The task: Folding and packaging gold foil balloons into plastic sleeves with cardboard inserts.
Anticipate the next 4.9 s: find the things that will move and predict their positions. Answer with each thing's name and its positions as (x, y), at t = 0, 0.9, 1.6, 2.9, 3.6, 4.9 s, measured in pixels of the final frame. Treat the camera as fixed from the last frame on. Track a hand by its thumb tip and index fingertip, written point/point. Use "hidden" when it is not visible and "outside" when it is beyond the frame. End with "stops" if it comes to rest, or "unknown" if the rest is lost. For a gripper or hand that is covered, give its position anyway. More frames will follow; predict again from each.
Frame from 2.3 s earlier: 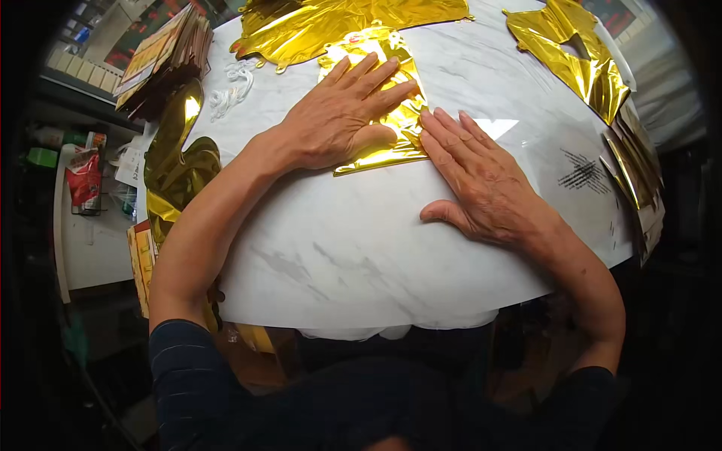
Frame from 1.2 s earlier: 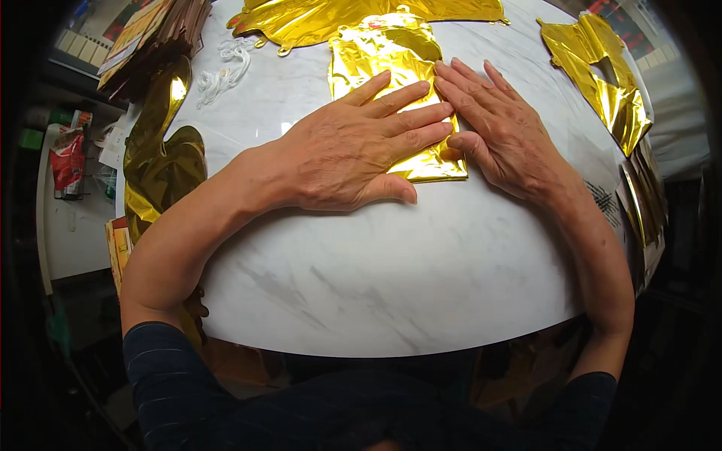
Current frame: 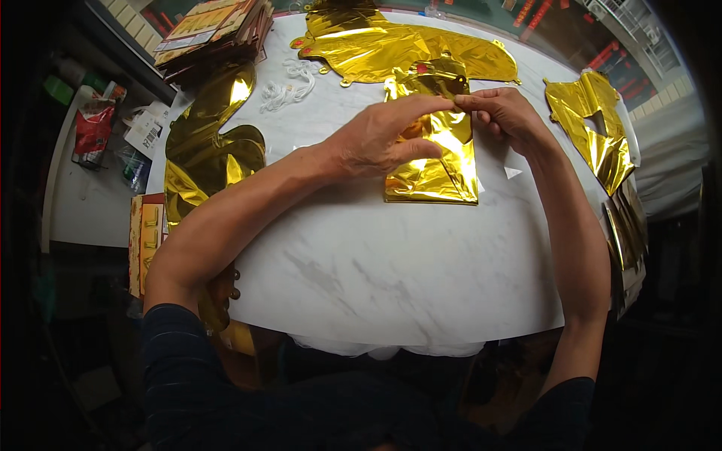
folded gold foil balloon: (433, 138) (448, 199) (408, 312) (410, 314) (413, 283) (416, 280)
left hand: (429, 149)/(450, 107) (365, 174)/(383, 178) (353, 328)/(363, 328) (355, 333)/(373, 333) (367, 313)/(360, 274) (409, 375)/(424, 323)
right hand: (458, 96)/(468, 110) (527, 204)/(519, 198) (452, 335)/(452, 336) (454, 335)/(452, 335) (452, 305)/(456, 309) (451, 302)/(464, 318)

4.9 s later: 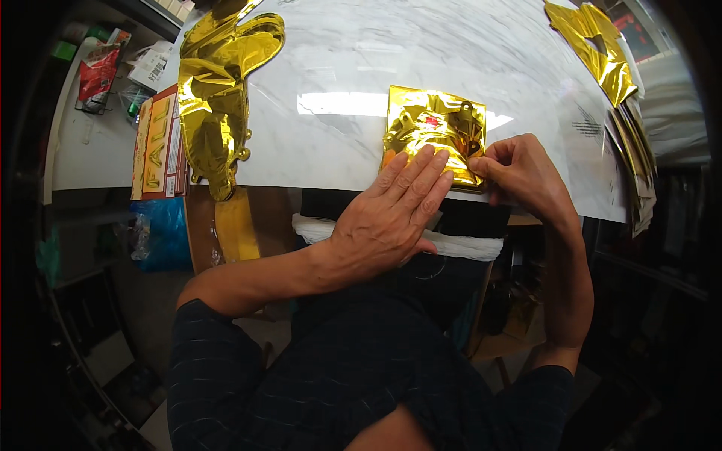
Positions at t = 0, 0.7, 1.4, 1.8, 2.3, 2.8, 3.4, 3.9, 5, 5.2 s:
folded gold foil balloon: (435, 135) (431, 138) (433, 140) (430, 139) (434, 136) (434, 134) (435, 138) (436, 135) (464, 203) (464, 215)
left hand: (432, 251)/(448, 177) (418, 239)/(446, 174) (416, 236)/(451, 179) (417, 230)/(450, 183) (424, 237)/(456, 182) (429, 236)/(449, 173) (402, 215)/(430, 178) (411, 194)/(421, 179) (442, 181)/(425, 188) (446, 196)/(436, 203)
right hand: (472, 163)/(486, 184) (471, 170)/(482, 183) (491, 194)/(504, 185) (453, 222)/(462, 193) (469, 212)/(471, 181) (438, 235)/(459, 166) (471, 194)/(462, 164) (465, 179)/(472, 171) (573, 190)/(515, 153) (514, 233)/(470, 202)

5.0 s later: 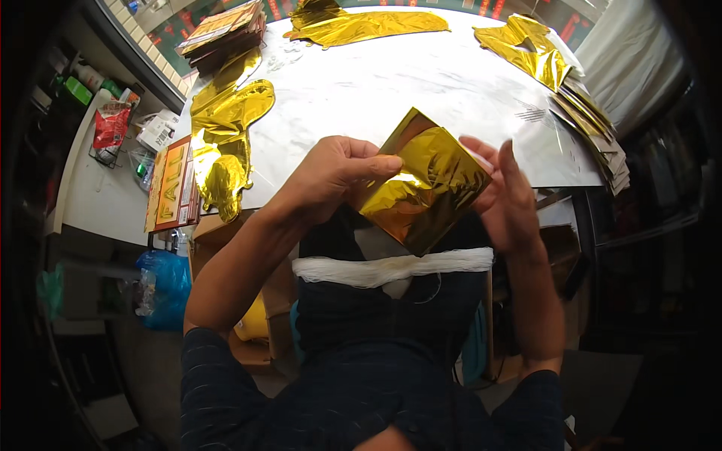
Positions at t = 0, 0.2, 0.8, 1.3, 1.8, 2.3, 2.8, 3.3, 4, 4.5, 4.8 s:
folded gold foil balloon: (423, 180) (432, 200) (437, 224) (412, 233) (382, 235) (376, 241) (387, 240) (472, 218) (484, 178) (473, 167) (472, 167)
cardboard insert printed FALL: (173, 186) (173, 186) (173, 186) (173, 186) (185, 175) (184, 176) (151, 172) (330, 150) (402, 134) stops
left hand: (399, 164)/(391, 178) (410, 183)/(406, 197) (419, 217)/(408, 220) (347, 234)/(339, 211) (169, 181)/(163, 191) (162, 181)/(157, 185) (117, 179)/(118, 176) (293, 101)/(297, 93) (386, 189)/(405, 153) (266, 54)/(261, 56) (301, 59)/(292, 58)
right hand: (509, 140)/(459, 140) (479, 202)/(437, 193) (443, 224)/(438, 210) (424, 236)/(424, 220) (390, 235)/(389, 222) (385, 247)/(384, 234) (396, 245)/(394, 232) (483, 219)/(485, 201) (498, 186)/(500, 162) (486, 168)/(486, 150) (486, 170)/(487, 148)

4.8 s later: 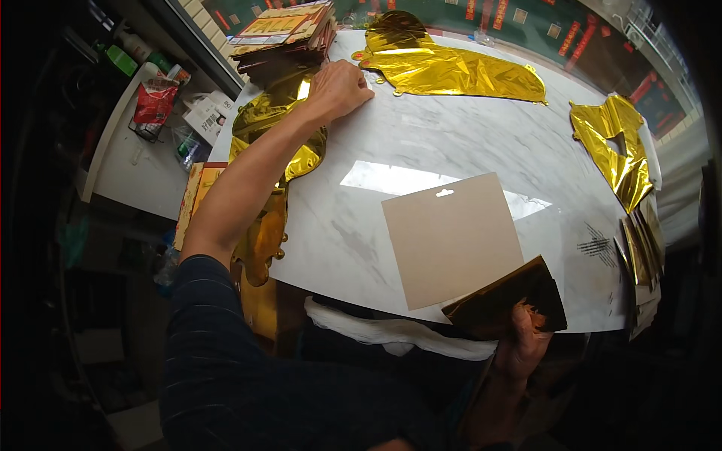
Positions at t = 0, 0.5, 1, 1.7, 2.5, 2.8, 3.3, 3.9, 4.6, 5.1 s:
folded gold foil balloon: (509, 301) (510, 300) (518, 316) (513, 300) (482, 253) (482, 255) (479, 262) (478, 269) (487, 324) (493, 339)
cardboard insert printed FALL: (452, 239) (452, 239) (452, 239) (455, 231) (460, 243) (470, 251) (469, 257) (468, 264) (482, 315) (489, 329)
small white ribbon bundle: hidden (364, 73) (444, 232) (460, 226) hidden hidden hidden hidden hidden hidden
left hand: (370, 94)/(360, 88) (365, 60)/(364, 68) (453, 238)/(441, 233) (433, 179)/(425, 161) (434, 230)/(427, 215) (440, 245)/(439, 229) (467, 265)/(462, 245) (465, 273)/(461, 242) (470, 318)/(469, 291) (481, 336)/(483, 314)
right hand: (519, 313)/(533, 285) (517, 312)/(532, 286) (528, 324)/(540, 303) (522, 306)/(530, 283) (488, 248)/(490, 247) (487, 249)/(488, 247) (484, 254)/(485, 252) (497, 272)/(490, 282) (492, 342)/(487, 322) (487, 350)/(495, 332)

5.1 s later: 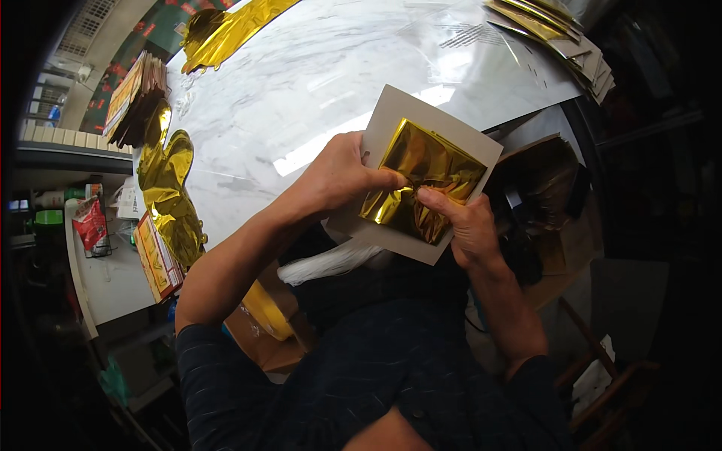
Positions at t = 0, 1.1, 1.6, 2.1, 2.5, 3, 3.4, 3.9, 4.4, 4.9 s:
folded gold foil balloon: (423, 182) (526, 196) (520, 192) (502, 186) (512, 188) (518, 157) (525, 160) (465, 166) (448, 167) (447, 170)
cardboard insert printed FALL: (414, 176) (521, 186) (514, 183) (494, 177) (504, 181) (512, 153) (515, 151) (461, 159) (443, 162) (439, 165)
clear plastic sleeve: (474, 47) (473, 54) (471, 60) (395, 78) (418, 68) (422, 65) (361, 103) (340, 95) (332, 113) (330, 115)
left hand: (400, 184)/(393, 166) (490, 82)/(488, 74) (469, 50)/(470, 44) (331, 75)/(330, 70) (434, 60)/(429, 56) (439, 39)/(438, 46) (336, 118)/(338, 109) (386, 122)/(379, 110) (399, 106)/(397, 95) (407, 85)/(404, 83)
right hand: (423, 195)/(424, 175) (526, 208)/(534, 190) (521, 205)/(528, 185) (503, 198)/(508, 179) (510, 202)/(519, 182) (518, 165)/(522, 151) (524, 169)/(528, 155) (466, 174)/(475, 159) (449, 177)/(455, 166) (447, 180)/(452, 167)

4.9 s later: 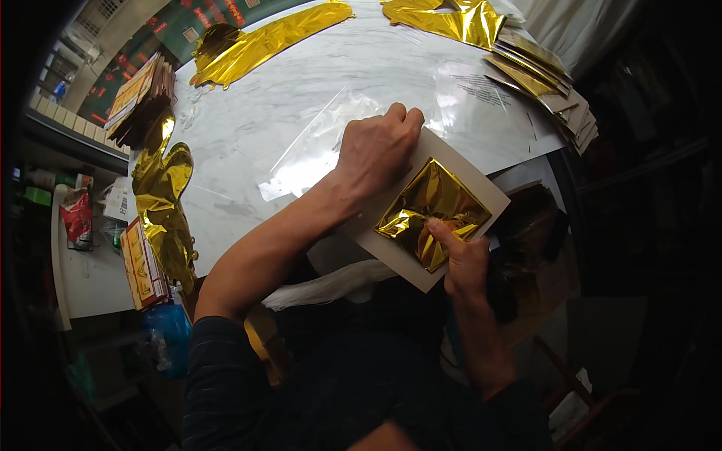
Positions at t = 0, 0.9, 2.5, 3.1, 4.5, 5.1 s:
folded gold foil balloon: (433, 214) (431, 214) (395, 237) (393, 234) (397, 236) (398, 231)
cardboard insert printed FALL: (425, 209) (422, 209) (390, 233) (387, 231) (389, 231) (392, 227)
clear plastic sleeve: (329, 152) (319, 156) (324, 174) (318, 174) (331, 176) (333, 167)
left hand: (405, 133)/(402, 130) (396, 139)/(395, 133) (334, 254)/(362, 216) (332, 258)/(354, 221) (358, 225)/(367, 196) (336, 237)/(344, 211)
right hand: (432, 223)/(438, 211) (431, 220)/(433, 209) (390, 245)/(393, 232) (387, 242)/(390, 232) (384, 246)/(390, 230) (392, 239)/(397, 229)

